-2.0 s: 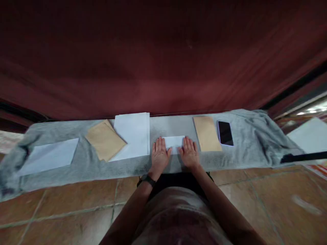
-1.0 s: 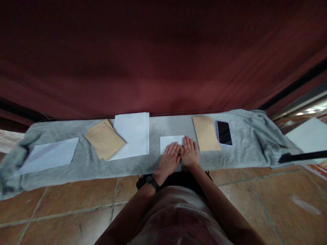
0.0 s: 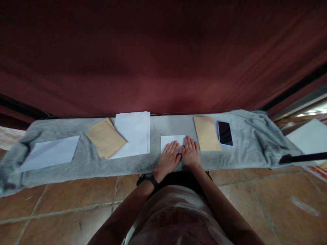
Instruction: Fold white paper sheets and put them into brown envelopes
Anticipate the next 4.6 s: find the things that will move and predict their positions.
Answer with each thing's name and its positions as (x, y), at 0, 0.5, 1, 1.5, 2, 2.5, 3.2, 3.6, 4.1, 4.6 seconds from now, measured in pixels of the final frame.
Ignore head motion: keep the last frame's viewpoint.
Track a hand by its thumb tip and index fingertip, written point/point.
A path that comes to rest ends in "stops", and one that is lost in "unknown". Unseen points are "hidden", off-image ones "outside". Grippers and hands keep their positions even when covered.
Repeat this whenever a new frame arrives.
left hand: (180, 156)/(179, 145) (170, 149)/(166, 140) (172, 148)/(172, 139) (169, 147)/(166, 138) (166, 147)/(164, 138) (175, 147)/(173, 138) (175, 147)/(174, 138) (172, 147)/(167, 137) (168, 147)/(163, 138) (166, 149)/(162, 140)
right hand: (183, 147)/(185, 138) (185, 147)/(186, 139) (176, 148)/(176, 140) (180, 147)/(182, 139) (183, 147)/(184, 138) (179, 147)/(180, 138) (178, 145)/(179, 136) (179, 144)/(183, 135) (181, 145)/(185, 136) (183, 145)/(186, 137)

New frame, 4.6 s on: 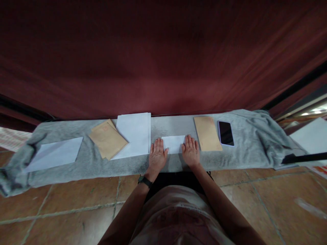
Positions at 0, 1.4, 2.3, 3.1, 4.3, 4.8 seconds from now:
left hand: (166, 150)/(162, 140) (171, 162)/(170, 155) (171, 162)/(172, 153) (178, 152)/(177, 142) (186, 147)/(187, 139) (181, 152)/(183, 144)
right hand: (184, 146)/(186, 137) (166, 155)/(163, 148) (174, 159)/(172, 150) (178, 163)/(175, 154) (180, 163)/(176, 155) (183, 161)/(179, 153)

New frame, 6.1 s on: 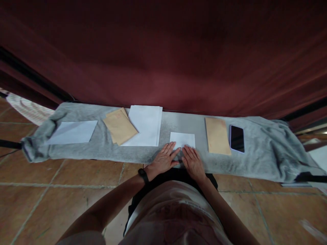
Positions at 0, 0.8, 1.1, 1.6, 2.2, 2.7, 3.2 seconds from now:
brown envelope: (121, 127) (121, 127) (121, 127) (121, 126) (147, 131) (163, 138) (163, 145)
left hand: (178, 163)/(180, 149) (174, 163)/(173, 148) (168, 159)/(168, 148) (126, 143)/(126, 139) (156, 148)/(156, 149) (172, 159)/(173, 160) (172, 161)/(173, 142)
right hand: (184, 159)/(182, 149) (188, 159)/(190, 148) (188, 159)/(190, 148) (188, 159)/(191, 148) (187, 157)/(186, 149) (176, 152)/(172, 152) (181, 153)/(176, 150)

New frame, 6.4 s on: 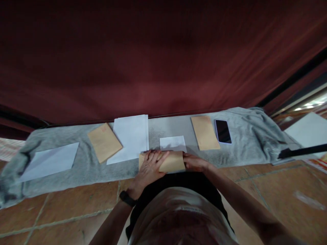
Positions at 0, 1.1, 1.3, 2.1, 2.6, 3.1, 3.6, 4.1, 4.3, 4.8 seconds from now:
folded white paper: (173, 144) (180, 134) (177, 144) (180, 148) (177, 150) (179, 147) hidden hidden hidden hidden
brown envelope: (161, 162) (146, 160) (146, 159) (147, 160) (153, 158) (159, 156) (161, 156) (162, 153) (164, 148) (169, 141)
left hand: (164, 171)/(168, 153) (152, 167)/(145, 149) (152, 167)/(145, 149) (153, 168)/(147, 149) (159, 167)/(155, 147) (163, 166)/(162, 147) unknown
right hand: (178, 158)/(176, 157) (188, 139)/(188, 139) (188, 143)/(187, 145) (190, 146)/(191, 150) (182, 148)/(181, 153) (179, 152)/(176, 155) (181, 151)/(181, 157) (182, 151)/(182, 150) (183, 149)/(181, 150) (186, 148)/(183, 149)

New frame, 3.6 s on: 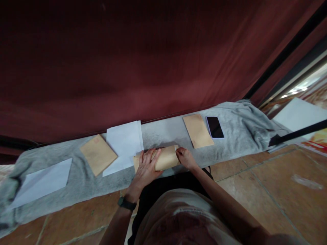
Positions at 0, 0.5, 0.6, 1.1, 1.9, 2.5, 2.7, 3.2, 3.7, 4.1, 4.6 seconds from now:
brown envelope: (156, 160) (157, 158) (159, 152) (162, 145) (166, 141) stops
right hand: (175, 153)/(176, 158) (177, 152)/(176, 152) (178, 150)/(176, 152) (179, 149)/(178, 150) (182, 151)/(181, 149) (176, 156)/(171, 150) (176, 156)/(171, 150) (177, 155)/(172, 151) (177, 152)/(172, 146) (168, 144)/(163, 136) (163, 140)/(161, 132)

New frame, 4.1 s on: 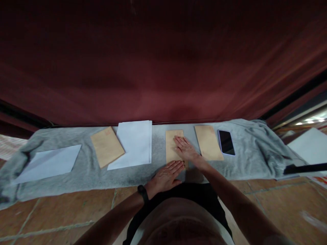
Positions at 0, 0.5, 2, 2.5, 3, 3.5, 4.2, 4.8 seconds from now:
left hand: (182, 182)/(185, 167) (181, 182)/(185, 168) (181, 181)/(185, 167) (179, 176)/(181, 167) (178, 166)/(181, 158) (181, 146)/(182, 138) (180, 162)/(183, 154) (175, 166)/(182, 160)
right hand: (176, 149)/(173, 140) (172, 145)/(171, 136) (180, 155)/(178, 145) (182, 168)/(178, 157) (183, 177)/(179, 163) (185, 174)/(180, 165) (185, 169)/(180, 165) (186, 166)/(181, 161)

